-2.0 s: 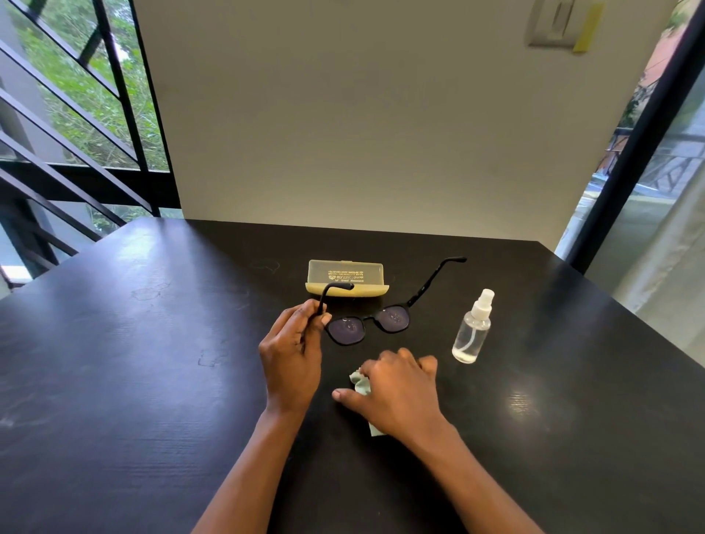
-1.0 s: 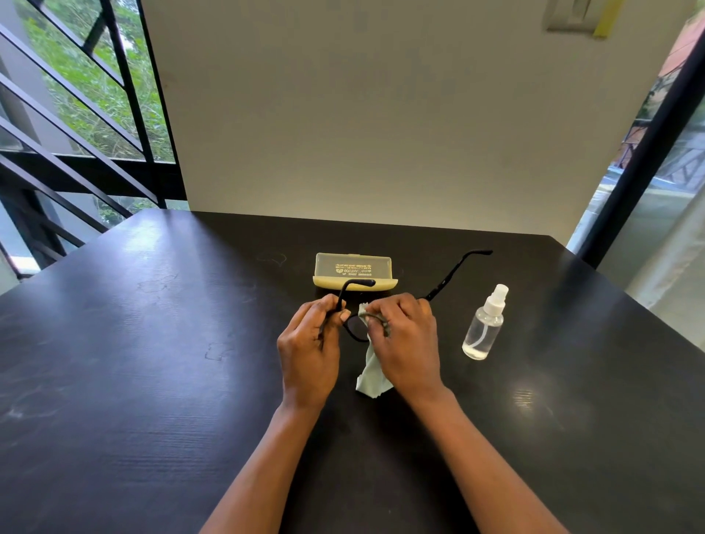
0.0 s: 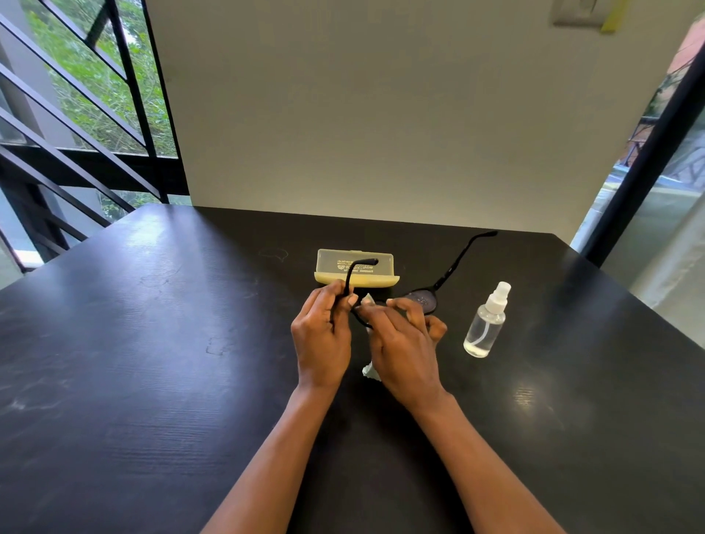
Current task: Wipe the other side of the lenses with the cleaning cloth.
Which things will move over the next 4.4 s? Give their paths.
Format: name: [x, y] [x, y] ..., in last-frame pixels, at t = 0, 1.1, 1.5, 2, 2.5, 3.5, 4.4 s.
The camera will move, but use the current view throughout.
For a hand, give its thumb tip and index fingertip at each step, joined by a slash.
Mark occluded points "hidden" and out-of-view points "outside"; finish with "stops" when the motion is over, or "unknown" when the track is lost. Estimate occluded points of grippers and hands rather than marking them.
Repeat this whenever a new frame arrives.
light green cleaning cloth: [370, 363] [379, 360] [369, 367] [374, 362] [370, 366] [376, 360] [422, 337]
right hand: [372, 326]/[366, 309] [381, 326]/[388, 296] [373, 335]/[376, 290] [378, 327]/[377, 301] [371, 334]/[362, 310] [373, 334]/[380, 303] [431, 295]/[430, 283]

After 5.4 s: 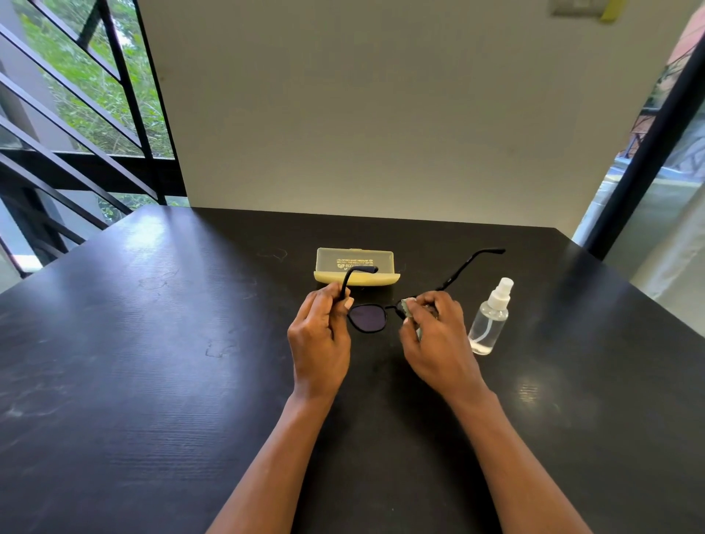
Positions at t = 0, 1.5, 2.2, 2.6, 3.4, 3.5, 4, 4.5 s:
light green cleaning cloth: [412, 317] [415, 334] [417, 298] [426, 326] [428, 320] [425, 312] [423, 327] [420, 300]
left hand: [343, 300]/[340, 284] [335, 299]/[335, 286] [335, 300]/[336, 287] [335, 300]/[336, 287] stops
right hand: [405, 322]/[409, 299] [417, 316]/[407, 301] [414, 319]/[404, 299] [423, 316]/[428, 295] [419, 319]/[426, 297] [417, 320]/[421, 291] [418, 319]/[419, 314] [412, 320]/[409, 289]

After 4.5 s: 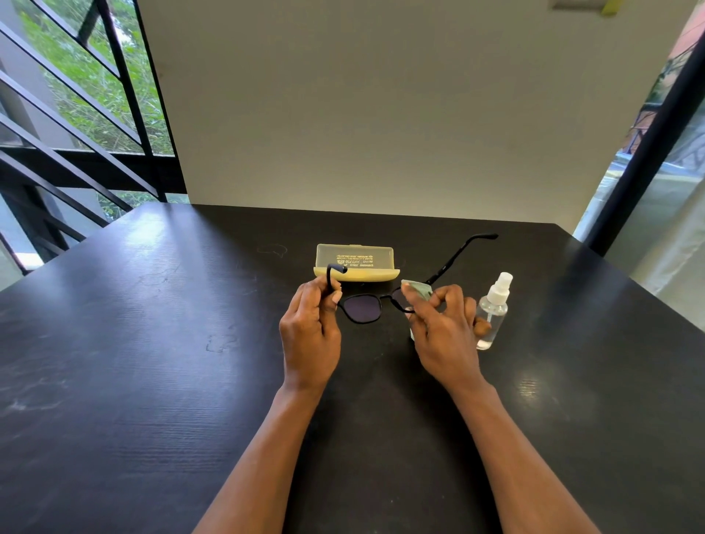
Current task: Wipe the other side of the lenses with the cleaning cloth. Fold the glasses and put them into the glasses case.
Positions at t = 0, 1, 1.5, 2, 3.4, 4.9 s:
black-framed glasses: [386, 297] [371, 290] [370, 291] [378, 300] [379, 307] [374, 305]
light green cleaning cloth: [420, 295] [416, 333] [386, 359] [388, 366] stops
left hand: [330, 291]/[332, 281] [316, 283]/[315, 274] [314, 283]/[313, 274] [320, 286]/[321, 278] [330, 301]/[332, 282] [327, 295]/[331, 288]
right hand: [412, 315]/[409, 284] [413, 308]/[415, 301] [371, 344]/[377, 338] [429, 292]/[442, 273] [430, 295]/[428, 281] [394, 304]/[402, 273]

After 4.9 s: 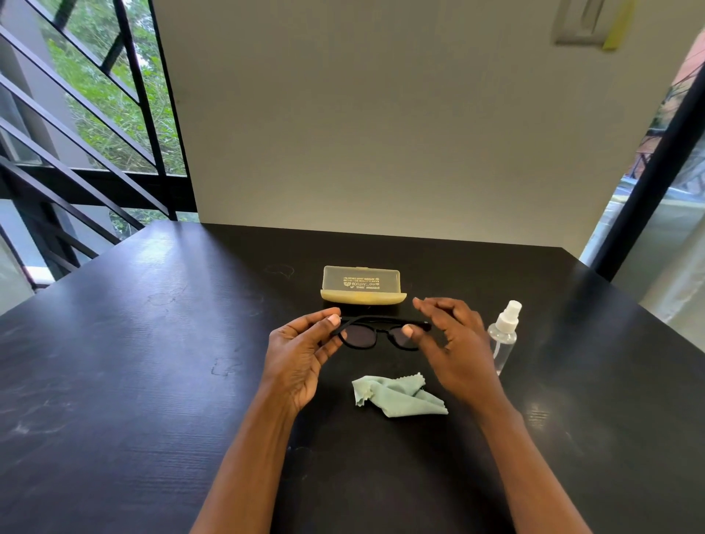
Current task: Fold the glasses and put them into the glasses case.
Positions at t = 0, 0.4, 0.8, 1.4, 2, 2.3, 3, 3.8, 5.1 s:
black-framed glasses: [382, 331] [388, 334] [387, 324] [396, 297] [381, 311] [372, 297] [369, 265] [362, 293] [362, 299]
left hand: [335, 321]/[339, 313] [346, 324]/[351, 315] [344, 314]/[353, 307] [349, 316]/[353, 311] [338, 322]/[337, 312] [329, 299]/[330, 291] [334, 260]/[328, 251] [330, 290]/[321, 283] [331, 295]/[326, 288]
right hand: [402, 330]/[410, 298] [352, 359]/[354, 308] [363, 338]/[362, 296] [431, 295]/[431, 273] [418, 313]/[425, 290] [413, 303]/[413, 289] [401, 266]/[403, 266] [392, 290]/[396, 285] [392, 297]/[397, 295]

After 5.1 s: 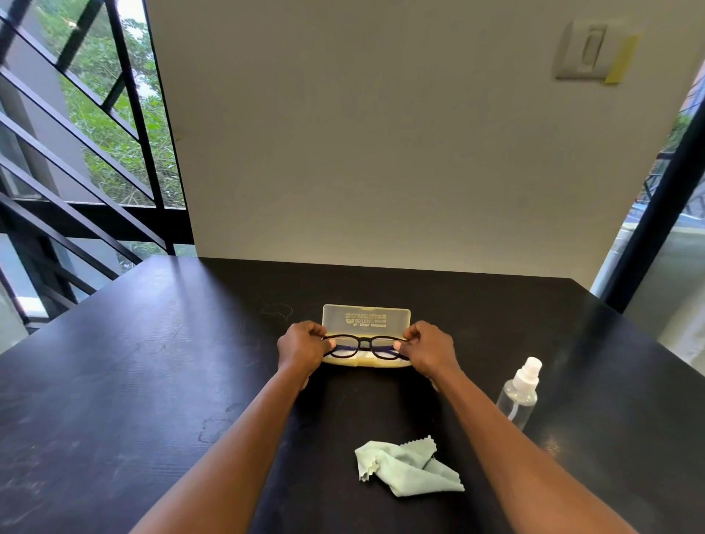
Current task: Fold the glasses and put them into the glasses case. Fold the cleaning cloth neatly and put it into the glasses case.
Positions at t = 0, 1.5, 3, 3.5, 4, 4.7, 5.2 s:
light green cleaning cloth: [408, 468] [408, 468] [380, 428] [395, 417] [374, 440] [368, 437] [371, 445]
left hand: [332, 340]/[326, 332] [350, 329]/[350, 336] [396, 389]/[389, 384] [377, 396]/[374, 384] [355, 377]/[354, 378] [332, 373]/[315, 375] [347, 521]/[341, 496]
right hand: [396, 342]/[402, 339] [403, 329]/[403, 334] [400, 346]/[404, 336] [426, 336]/[441, 333] [413, 376]/[421, 362] [410, 374]/[419, 386] [404, 472]/[430, 468]

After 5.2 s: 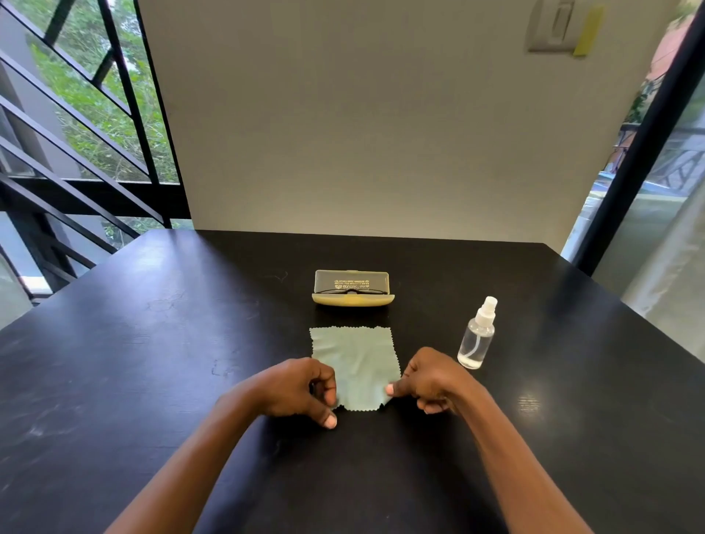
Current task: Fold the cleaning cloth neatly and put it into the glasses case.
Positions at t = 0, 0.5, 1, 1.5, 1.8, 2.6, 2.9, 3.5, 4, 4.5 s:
light green cleaning cloth: [357, 367] [355, 368] [362, 366] [363, 363] [364, 361] [362, 358] [363, 361] [362, 355] stops
left hand: [338, 423]/[333, 405] [344, 395]/[336, 393] [341, 403]/[339, 399] [332, 381]/[343, 385] [331, 381]/[335, 376] [329, 373]/[326, 368] [330, 364]/[333, 360] [326, 324]/[325, 327] [318, 322]/[320, 328] [324, 325]/[315, 330]
right hand: [385, 391]/[406, 386] [394, 368]/[404, 366] [399, 356]/[409, 357] [413, 376]/[404, 373] [408, 398]/[395, 373] [405, 366]/[399, 358] [406, 355]/[397, 352] [402, 337]/[396, 336] stops

